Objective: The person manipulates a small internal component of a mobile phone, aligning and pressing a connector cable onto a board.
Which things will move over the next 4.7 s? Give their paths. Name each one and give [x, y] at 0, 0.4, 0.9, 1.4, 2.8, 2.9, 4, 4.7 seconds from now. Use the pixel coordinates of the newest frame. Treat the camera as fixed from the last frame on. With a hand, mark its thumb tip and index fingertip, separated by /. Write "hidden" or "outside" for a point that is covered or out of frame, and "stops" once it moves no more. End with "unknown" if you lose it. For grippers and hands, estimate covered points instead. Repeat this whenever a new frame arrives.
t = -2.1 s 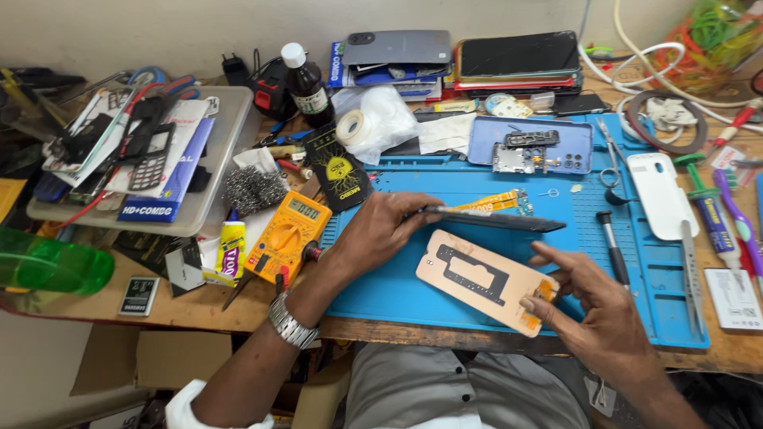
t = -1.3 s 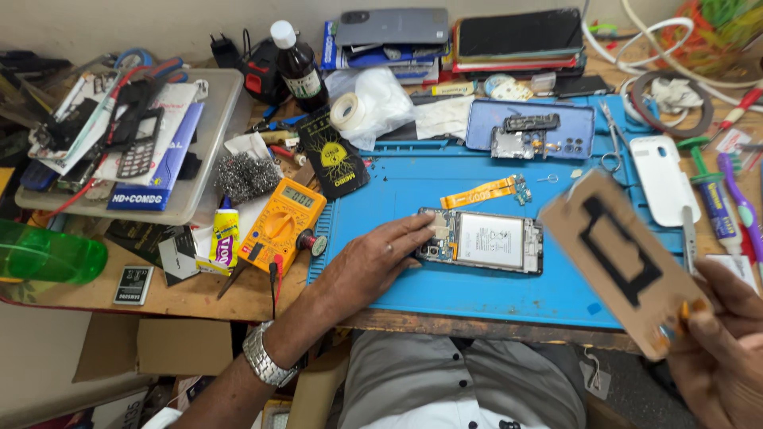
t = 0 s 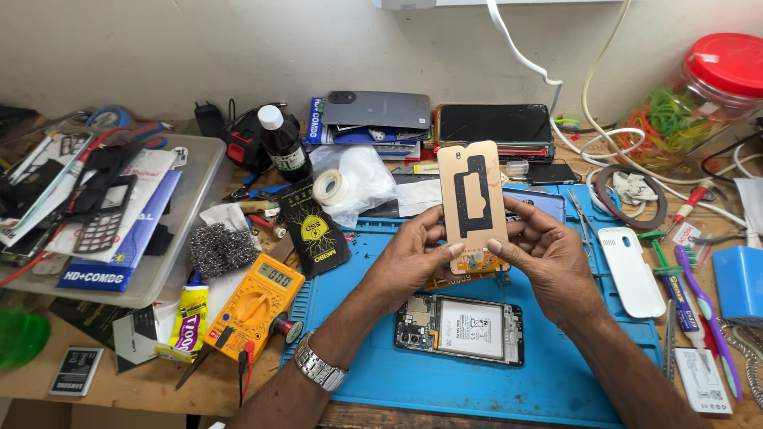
copper-backed phone display panel with flex cable: [472, 206] [472, 206] [470, 203] [467, 199] [454, 200] [455, 201] [441, 186] [458, 209]
left hand: [463, 245]/[465, 206] [455, 239]/[459, 206] [463, 257]/[454, 205] [441, 226]/[451, 200] [461, 242]/[455, 220] [463, 243]/[455, 222] [458, 232]/[466, 225] [470, 247]/[477, 240]
right hand: [494, 247]/[499, 201] [493, 245]/[495, 202] [490, 244]/[495, 200] [491, 253]/[492, 201] [482, 255]/[480, 218] [481, 256]/[482, 220] [490, 244]/[486, 243] [491, 243]/[485, 243]

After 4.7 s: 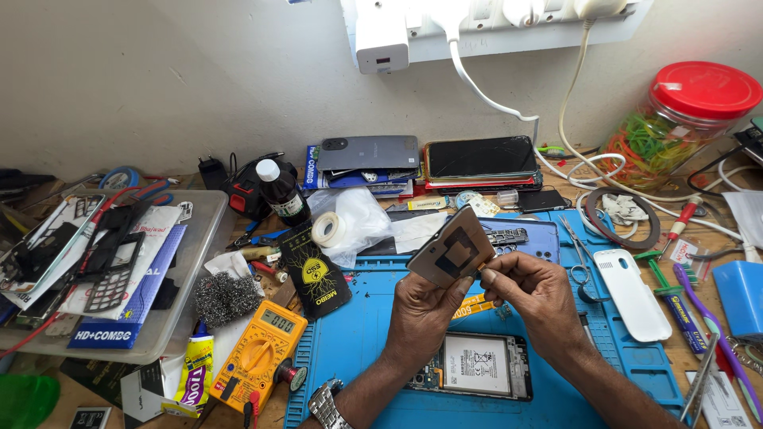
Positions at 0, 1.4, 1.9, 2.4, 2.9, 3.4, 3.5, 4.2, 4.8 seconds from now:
copper-backed phone display panel with flex cable: [453, 248] [441, 243] [446, 224] [447, 233] [442, 236] [440, 234] [442, 235] [443, 238] [445, 240]
left hand: [468, 286]/[474, 278] [459, 281]/[464, 268] [459, 271]/[450, 229] [468, 284]/[458, 261] [459, 276]/[457, 273] [460, 278]/[454, 266] stops
right hand: [489, 279]/[484, 278] [489, 281]/[484, 281] [490, 278]/[479, 259] [493, 281]/[481, 266] [488, 285]/[476, 268] [484, 288]/[474, 276] [483, 288]/[474, 279] stops

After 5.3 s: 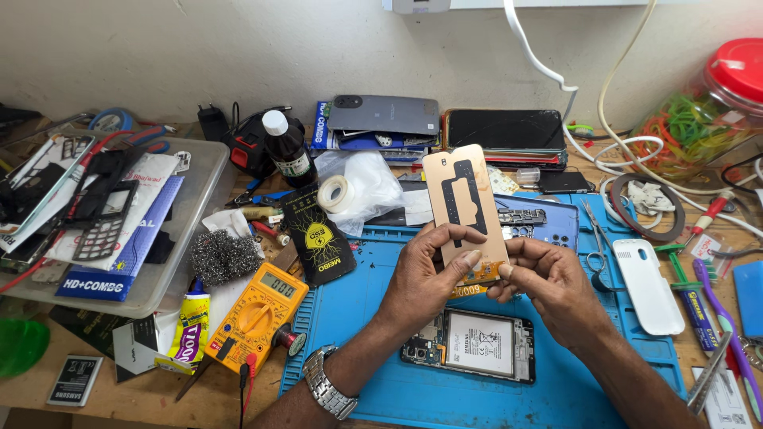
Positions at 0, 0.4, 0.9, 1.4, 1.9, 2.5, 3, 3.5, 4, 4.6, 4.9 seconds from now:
copper-backed phone display panel with flex cable: [465, 212] [475, 200] [481, 196] [471, 196] [469, 202] [468, 209] [467, 197] [467, 194] stops
left hand: [478, 257]/[483, 245] [483, 274]/[486, 254] [485, 264]/[488, 256] [481, 255]/[482, 251] [476, 248]/[476, 250] [471, 247]/[474, 249] [478, 252]/[477, 247] stops
right hand: [505, 269]/[490, 256] [505, 267]/[493, 249] [509, 268]/[498, 245] [505, 271]/[502, 226] [503, 273]/[498, 238] [504, 272]/[492, 241] stops

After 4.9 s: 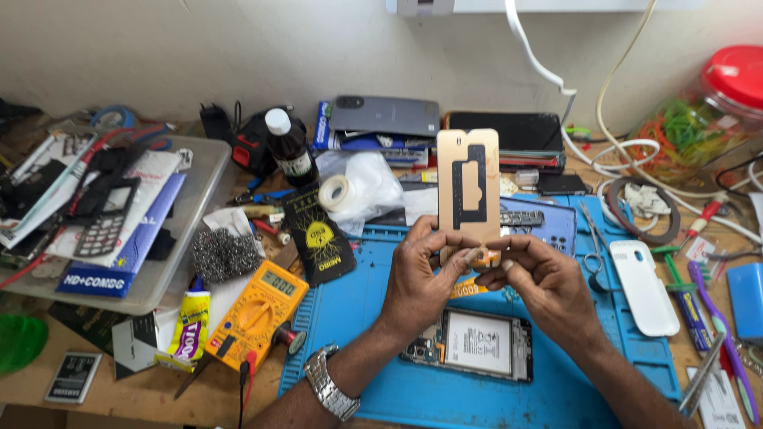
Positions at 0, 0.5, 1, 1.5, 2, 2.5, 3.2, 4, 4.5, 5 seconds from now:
copper-backed phone display panel with flex cable: [469, 195] [470, 197] [473, 196] [477, 202] [491, 196] [488, 197] [478, 196] [476, 204] [477, 207] [478, 211]
left hand: [474, 255]/[474, 247] [476, 257]/[478, 251] [479, 261]/[480, 251] [469, 248]/[482, 248] [455, 241]/[444, 195] [469, 255]/[446, 198] [462, 249]/[450, 199] [462, 250]/[462, 214] [462, 252]/[462, 215] [466, 252]/[481, 238]
right hand: [506, 264]/[491, 248] [506, 264]/[494, 249] [509, 267]/[495, 248] [506, 270]/[503, 240] [503, 269]/[503, 238] [503, 268]/[503, 235] [516, 257]/[506, 227] [504, 274]/[499, 238] stops

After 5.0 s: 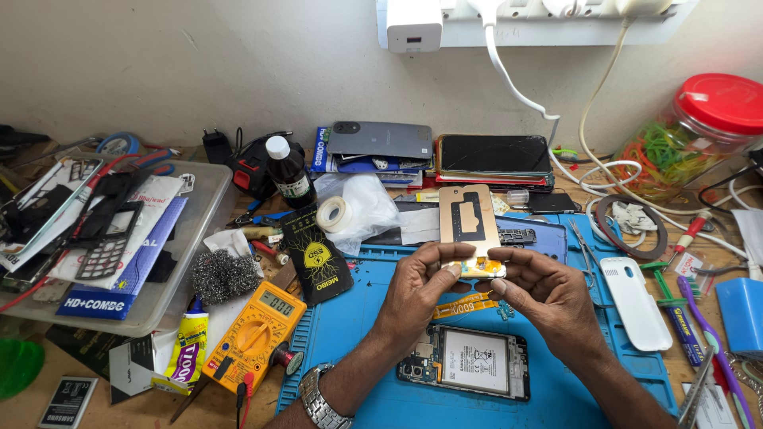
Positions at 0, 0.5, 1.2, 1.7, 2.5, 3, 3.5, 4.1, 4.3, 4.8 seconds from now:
copper-backed phone display panel with flex cable: [470, 229] [468, 220] [396, 217] [490, 220] [494, 233] [493, 236] [507, 227] [515, 222] [512, 222] [504, 232]
left hand: [458, 268]/[473, 255] [459, 268]/[479, 266] [394, 257]/[399, 249] [476, 269]/[479, 267] [496, 272]/[500, 273] [495, 272]/[496, 276] [505, 283]/[504, 283] [510, 294]/[510, 279] [511, 291]/[508, 284] [500, 276]/[504, 280]
right hand: [498, 289]/[493, 256] [497, 288]/[494, 260] outside outside [523, 291]/[517, 275] [520, 290]/[512, 279] [518, 306]/[522, 277] [524, 307]/[529, 281] [521, 307]/[526, 284] [520, 296]/[523, 269]

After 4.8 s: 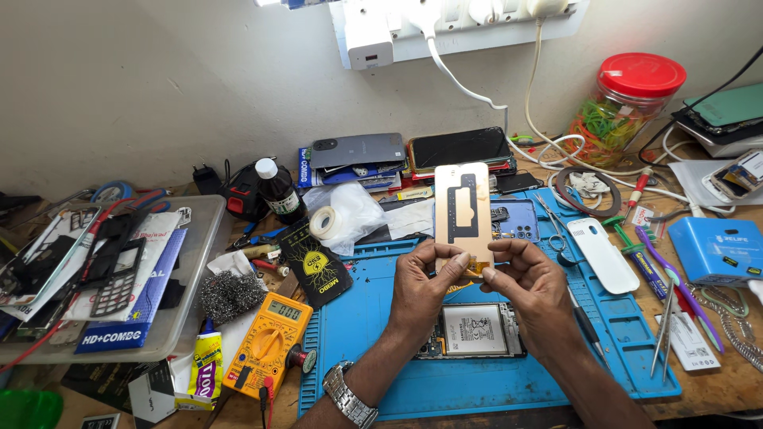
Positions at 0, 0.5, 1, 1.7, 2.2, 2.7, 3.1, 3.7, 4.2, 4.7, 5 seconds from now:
copper-backed phone display panel with flex cable: [464, 218] [452, 217] [448, 218] [440, 220] [435, 222] [437, 224] [437, 223] [438, 222] [435, 222] [434, 229] [436, 229]
left hand: [466, 257]/[471, 261] [460, 257]/[463, 263] [456, 254]/[458, 258] [456, 253]/[449, 247] [458, 255]/[450, 247] [459, 257]/[452, 247] [460, 257]/[453, 247] [461, 254]/[459, 252] [461, 253]/[459, 261] stops
right hand: [488, 274]/[488, 249] [479, 263]/[485, 240] [475, 265]/[482, 234] [474, 265]/[481, 234] [476, 264]/[480, 234] [476, 264]/[479, 231] [478, 266]/[479, 231] [485, 263]/[487, 233] [481, 265]/[484, 236] [477, 265]/[476, 241] [474, 262]/[475, 238]

